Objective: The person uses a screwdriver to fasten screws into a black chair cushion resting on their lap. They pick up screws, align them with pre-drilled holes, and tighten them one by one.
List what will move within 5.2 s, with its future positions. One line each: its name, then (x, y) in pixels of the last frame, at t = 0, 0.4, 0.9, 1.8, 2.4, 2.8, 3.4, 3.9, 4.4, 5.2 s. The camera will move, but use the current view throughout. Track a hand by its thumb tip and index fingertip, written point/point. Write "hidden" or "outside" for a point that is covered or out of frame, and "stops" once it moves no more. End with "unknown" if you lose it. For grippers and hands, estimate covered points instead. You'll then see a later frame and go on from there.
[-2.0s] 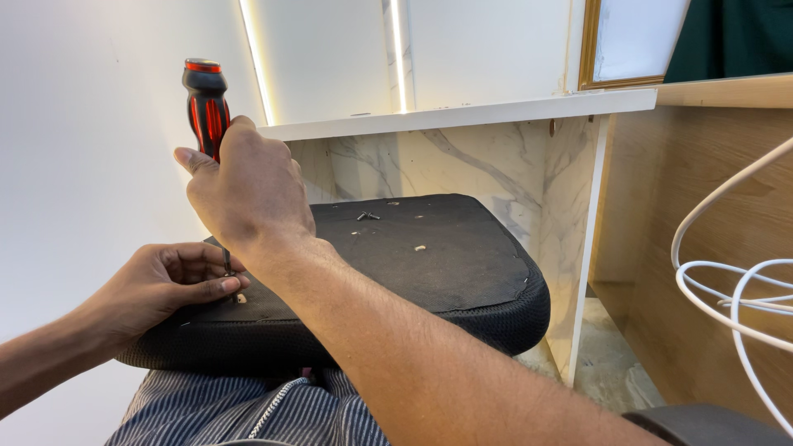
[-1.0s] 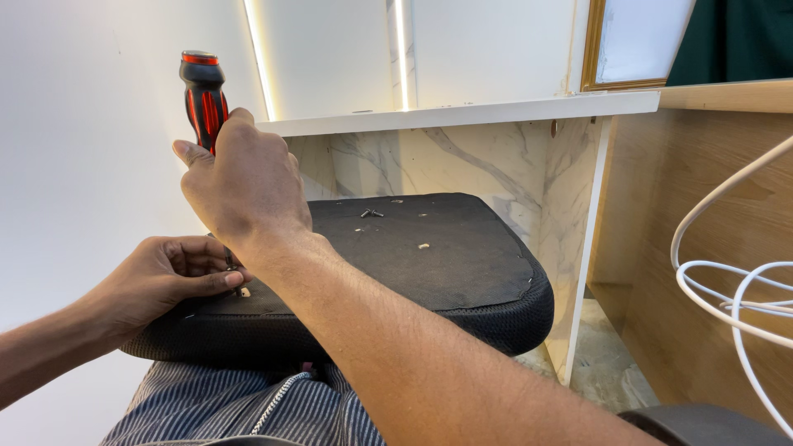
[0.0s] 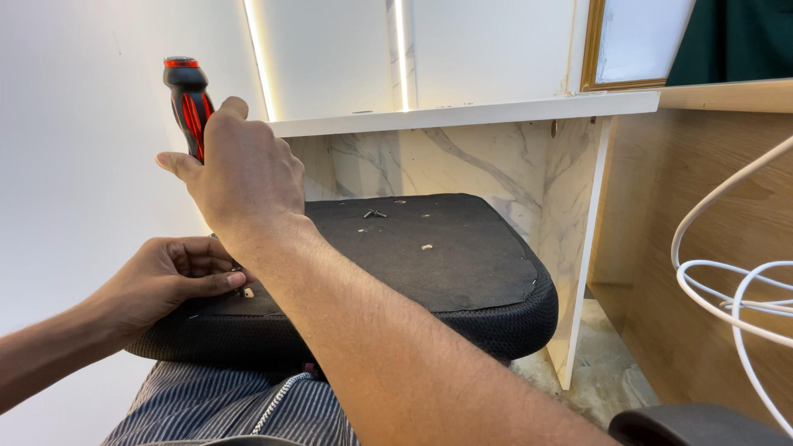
red and black screwdriver: (198, 141) (219, 149) (198, 151) (237, 151) (224, 148) (229, 145) (232, 146) (239, 145) (249, 148) (230, 150)
right hand: (159, 160)/(222, 145) (203, 172)/(226, 161) (205, 176)/(209, 159) (209, 170)/(240, 174) (209, 163)/(226, 165) (208, 161)/(241, 154) (219, 162)/(233, 162) (216, 147)/(241, 151) (235, 158)/(243, 148) (210, 167)/(237, 157)

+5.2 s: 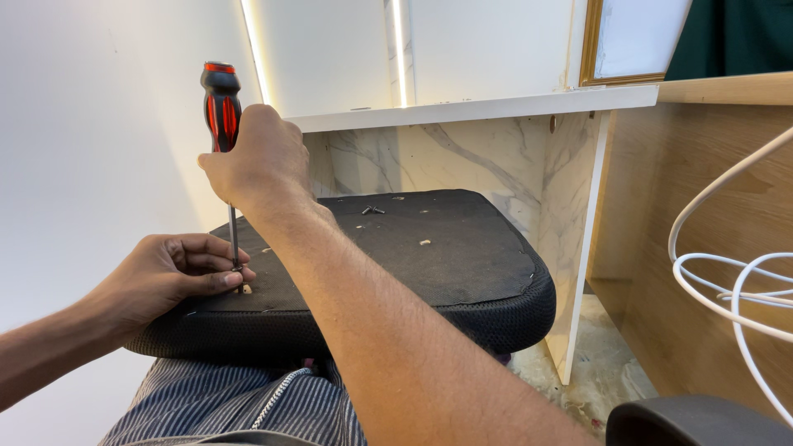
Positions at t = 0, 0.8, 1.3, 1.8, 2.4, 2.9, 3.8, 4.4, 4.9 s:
right hand: (204, 163)/(232, 153) (222, 173)/(226, 158) (223, 168)/(231, 160) (223, 168)/(232, 163) (213, 165)/(237, 161) (195, 166)/(241, 173) (226, 166)/(245, 157) (204, 167)/(264, 125) (194, 147)/(234, 150)

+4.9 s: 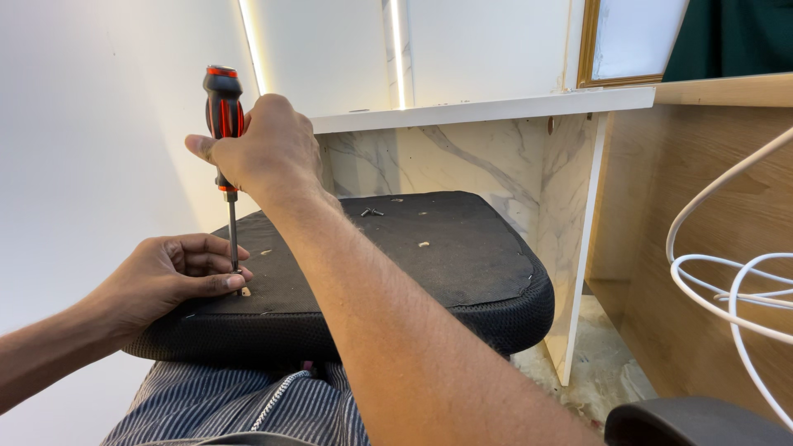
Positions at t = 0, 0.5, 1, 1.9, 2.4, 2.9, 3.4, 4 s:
red and black screwdriver: (227, 151) (240, 149) (244, 149) (238, 149) (240, 150) (241, 152) (229, 150) (238, 154)
right hand: (195, 147)/(235, 150) (210, 166)/(248, 165) (216, 170)/(242, 165) (214, 166)/(243, 159) (225, 162)/(239, 157) (224, 163)/(240, 154) (220, 170)/(230, 163) (216, 169)/(263, 146)

